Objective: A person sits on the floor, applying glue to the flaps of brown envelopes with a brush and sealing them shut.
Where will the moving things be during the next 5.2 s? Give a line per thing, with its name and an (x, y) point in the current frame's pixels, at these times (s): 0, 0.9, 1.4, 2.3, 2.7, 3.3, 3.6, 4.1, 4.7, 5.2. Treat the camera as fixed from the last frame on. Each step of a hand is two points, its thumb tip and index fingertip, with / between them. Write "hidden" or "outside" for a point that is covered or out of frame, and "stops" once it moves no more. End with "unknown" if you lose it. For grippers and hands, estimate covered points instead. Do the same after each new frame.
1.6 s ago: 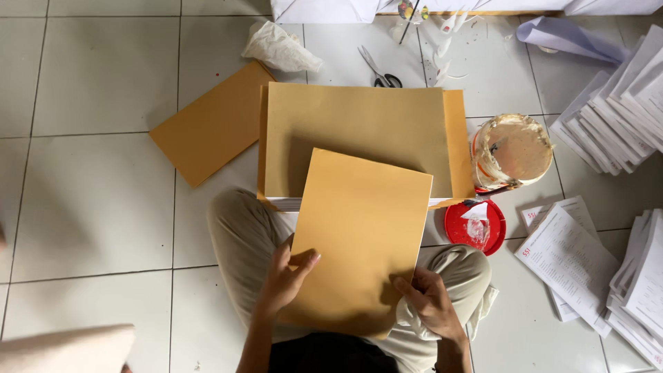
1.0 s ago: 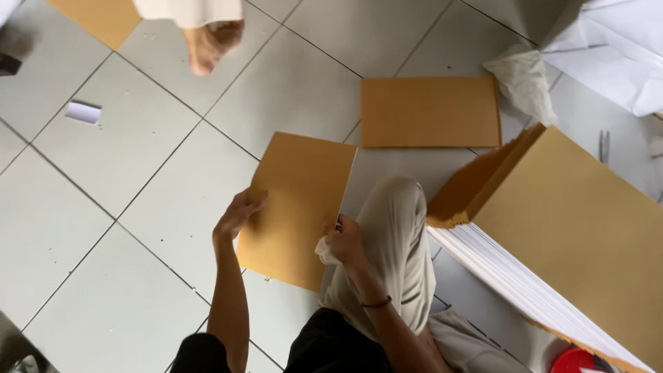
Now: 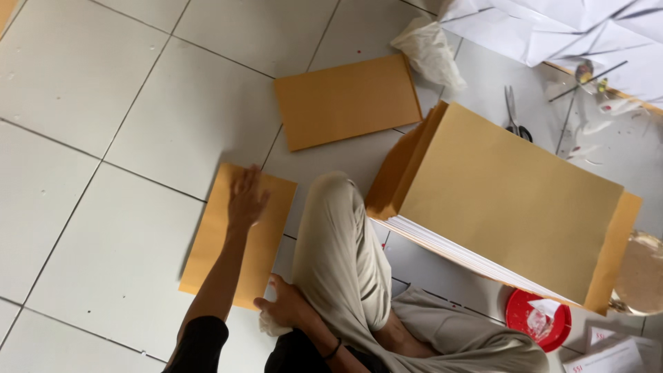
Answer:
brown envelope: (237, 236) (295, 210) stops
brown envelope: (515, 202) (515, 202) (476, 188) (486, 190) (482, 193) (506, 201) (506, 201) (484, 193) stops
glue brush with dark handle: (595, 303) (595, 303) (595, 303) (595, 303) (595, 303) (595, 303) (595, 303) (595, 303) (598, 312) outside
small crumpled white tissue: (271, 321) (474, 322) (469, 289) stops
left hand: (268, 189)/(257, 167) (523, 235)/(528, 223) (619, 198)/(605, 180) (624, 197)/(615, 187) (623, 195)/(607, 184) (629, 195)/(615, 187) (620, 193)/(612, 186) (619, 195)/(615, 187) (626, 195)/(616, 190) (631, 196)/(622, 192)
right hand: (256, 301)/(270, 276) (497, 314)/(486, 312) (573, 323)/(588, 329) (625, 347)/(627, 347) (598, 332)/(622, 334) (615, 315)/(630, 315) (622, 316)/(632, 317) (606, 321)/(617, 322) (609, 315)/(603, 318) outside

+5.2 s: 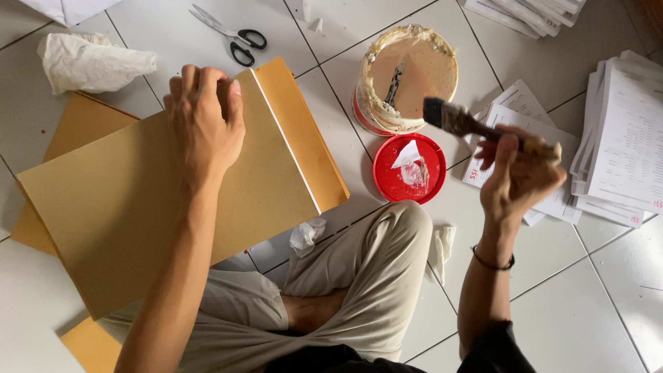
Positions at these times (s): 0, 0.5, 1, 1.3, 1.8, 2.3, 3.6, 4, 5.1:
brown envelope: (176, 189) (177, 186) (169, 192) (169, 191) (176, 185) (195, 174) (191, 174) (196, 173) (205, 167)
glue brush with dark handle: (487, 128) (444, 172) (441, 173) (423, 151) (370, 172) (359, 113) (420, 192) (350, 98) (334, 72)
left hand: (234, 85)/(226, 89) (233, 82)/(224, 87) (229, 82)/(220, 89) (254, 99)/(244, 64) (250, 90)/(240, 76) (303, 195)/(249, 99) (287, 212)/(246, 99) (278, 186)/(232, 73) (282, 183)/(236, 65)
right hand: (507, 134)/(499, 129) (452, 169)/(452, 171) (459, 167)/(452, 176) (466, 144)/(459, 151) (399, 141)/(394, 147) (388, 91)/(382, 100) (457, 177)/(449, 184) (374, 74)/(367, 84) (364, 65)/(355, 69)

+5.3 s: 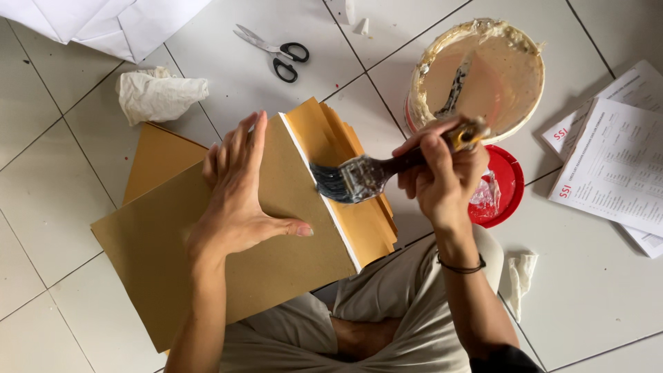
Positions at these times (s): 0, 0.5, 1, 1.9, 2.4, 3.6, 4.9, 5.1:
brown envelope: (233, 228) (238, 231) (238, 232) (231, 231) (226, 238) (202, 255) (205, 248) (206, 244)
glue brush with dark handle: (396, 164) (366, 77) (374, 90) (336, 166) (353, 140) (305, 321) (324, 361) (307, 366)
left hand: (317, 236)/(263, 114) (317, 237)/(263, 115) (316, 238)/(262, 115) (313, 236)/(260, 115) (314, 238)/(254, 120) (219, 171)/(204, 137) (232, 167)/(218, 146) (231, 164)/(214, 142)
right hand: (430, 135)/(420, 145) (413, 57)/(403, 64) (407, 61)/(400, 69) (356, 187)/(352, 183) (368, 101)/(367, 112) (311, 319)/(314, 322) (331, 365)/(348, 365) (305, 372)/(317, 365)

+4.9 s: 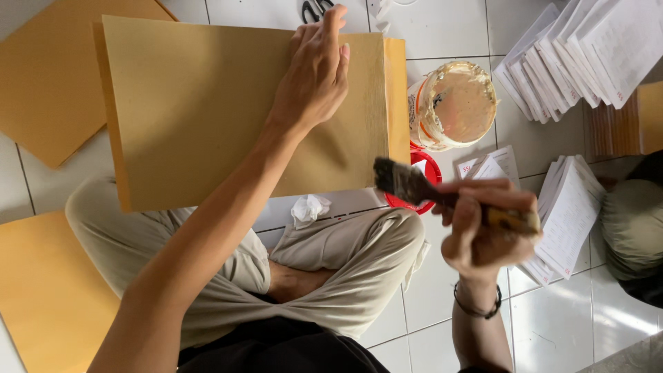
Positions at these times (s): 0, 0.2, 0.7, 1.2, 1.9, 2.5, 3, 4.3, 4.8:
brown envelope: (252, 114) (253, 111) (258, 112) (258, 115) (261, 121) (272, 123) (276, 115) (284, 124) (286, 131)
glue brush with dark handle: (448, 198) (422, 206) (417, 19) outside (435, 10) (441, 148) (457, 185) (431, 163) (431, 163)
left hand: (341, 48)/(349, 22) (343, 45)/(348, 15) (340, 46)/(346, 14) (339, 42)/(345, 8) (338, 43)/(345, 9) (343, 45)/(348, 10) (346, 48)/(353, 15) (350, 48)/(354, 33) (395, 81)/(370, 111)
right hand: (472, 191)/(476, 197) (426, 206)/(429, 207) outside outside outside (474, 128)/(460, 136) (475, 176)/(471, 185) (401, 164)/(408, 159) (396, 168)/(397, 176)

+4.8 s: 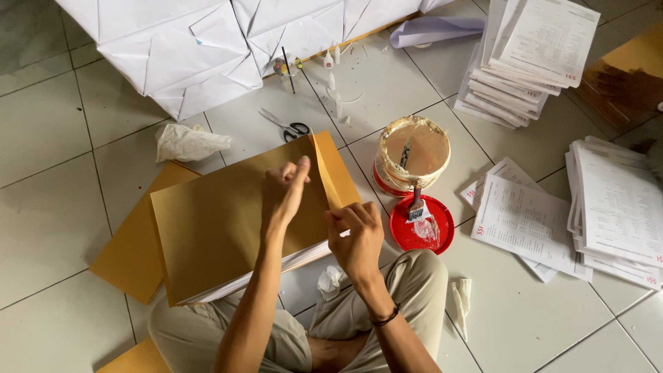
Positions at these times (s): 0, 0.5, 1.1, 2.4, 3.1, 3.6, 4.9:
small crumpled white tissue: (331, 281) (331, 281) (331, 281) (338, 194) (347, 224) (341, 213) (323, 167)
left hand: (308, 159)/(308, 183) (335, 183)/(323, 199) (327, 192)/(318, 205) (327, 196)/(318, 207) (321, 168)/(312, 178) (313, 166)/(305, 181) (300, 146)/(297, 156)
right hand: (328, 213)/(330, 218) (340, 215)/(343, 217) (331, 285)/(336, 266) (331, 187)/(326, 180) (340, 215)/(339, 212) (331, 199)/(331, 194) (315, 157)/(313, 153)

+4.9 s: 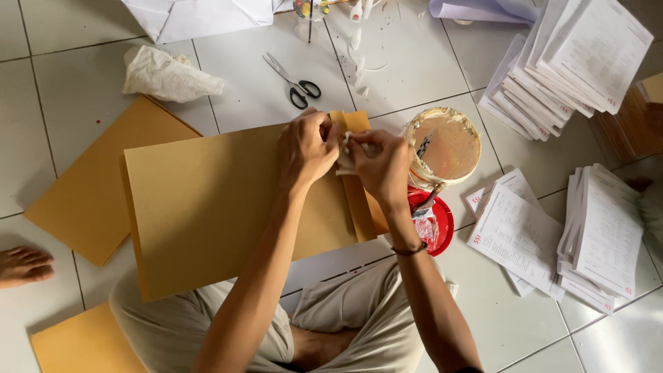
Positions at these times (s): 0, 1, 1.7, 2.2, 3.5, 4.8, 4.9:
small crumpled white tissue: (348, 152) (338, 127) (357, 190) (340, 127) (353, 191) (344, 178) (352, 211)
left hand: (336, 127)/(329, 139) (336, 127)/(327, 138) (332, 129)/(328, 139) (329, 128)/(322, 133) (309, 112)/(318, 121) stops
right hand: (351, 145)/(351, 140) (343, 117)/(341, 111) (357, 185)/(359, 179) (337, 115)/(336, 111) (347, 192)/(345, 188) (341, 178)/(335, 172) (351, 209)/(343, 204)

